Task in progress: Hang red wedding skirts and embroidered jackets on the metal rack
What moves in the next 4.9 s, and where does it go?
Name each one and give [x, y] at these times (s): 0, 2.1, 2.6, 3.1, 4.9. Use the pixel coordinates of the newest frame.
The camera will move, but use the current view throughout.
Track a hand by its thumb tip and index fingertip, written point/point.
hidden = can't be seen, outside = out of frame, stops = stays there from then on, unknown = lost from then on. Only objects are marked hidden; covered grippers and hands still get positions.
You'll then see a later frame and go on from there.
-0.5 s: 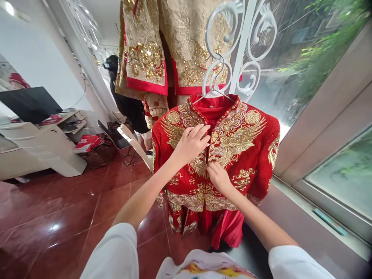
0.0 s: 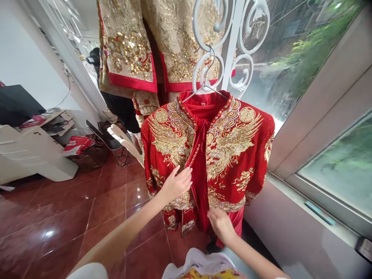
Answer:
red skirt with gold motifs: [202, 194] [202, 194] [202, 194] [202, 194] [206, 173]

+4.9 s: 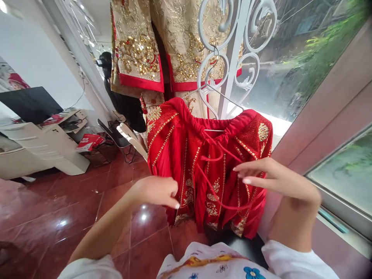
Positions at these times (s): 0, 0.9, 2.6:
red skirt with gold motifs: [208, 170] [214, 173] [192, 181]
left hand: [184, 194]/[176, 195] [192, 144]/[189, 148] unknown
right hand: [246, 170]/[236, 174] [195, 147]/[192, 151] [232, 163]/[231, 171]

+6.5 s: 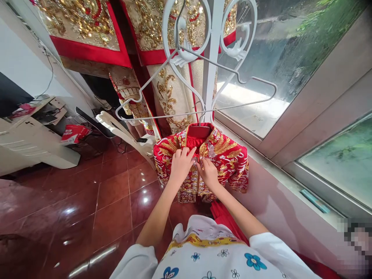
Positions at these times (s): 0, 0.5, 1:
left hand: [192, 160]/[193, 152] [188, 162]/[189, 160] [174, 155]/[169, 151]
right hand: [198, 162]/[200, 163] [198, 177]/[200, 181] unknown

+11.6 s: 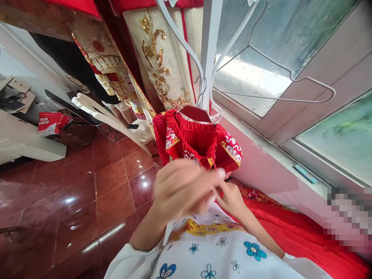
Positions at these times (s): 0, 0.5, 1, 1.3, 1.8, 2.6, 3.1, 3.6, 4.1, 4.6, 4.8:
right hand: [214, 187]/[210, 178] [235, 177]/[238, 182] [223, 174]/[221, 172] [211, 179]/[209, 185] [219, 175]/[219, 182] unknown

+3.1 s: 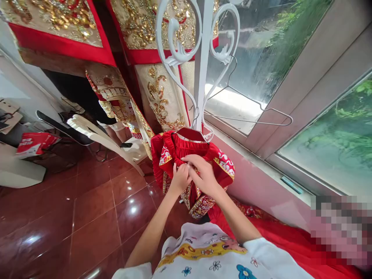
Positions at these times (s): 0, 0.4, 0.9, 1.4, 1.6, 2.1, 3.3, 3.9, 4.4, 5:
red pleated skirt with floral panels: [195, 167] [192, 168] [192, 168] [193, 168] [192, 168] [193, 169] [191, 171] [193, 179] [193, 177] [191, 176]
dark red hanger: [191, 134] [191, 134] [191, 134] [191, 134] [191, 134] [191, 134] [191, 134] [191, 134] [194, 128] [191, 104]
left hand: [189, 174]/[190, 169] [185, 182]/[185, 182] [179, 185]/[185, 184] [186, 186]/[187, 187] [187, 187]/[188, 189] [184, 187]/[186, 191] [170, 174]/[170, 177] [176, 154]/[160, 133] [151, 140]/[153, 136] [147, 131]/[142, 125]
right hand: [190, 168]/[179, 163] [203, 189]/[202, 191] [193, 182]/[191, 189] [221, 203]/[220, 203] [188, 191]/[186, 193] [187, 191]/[184, 194] [192, 200]/[192, 203] [219, 153]/[220, 147] [230, 144]/[226, 139] [230, 120]/[226, 113]

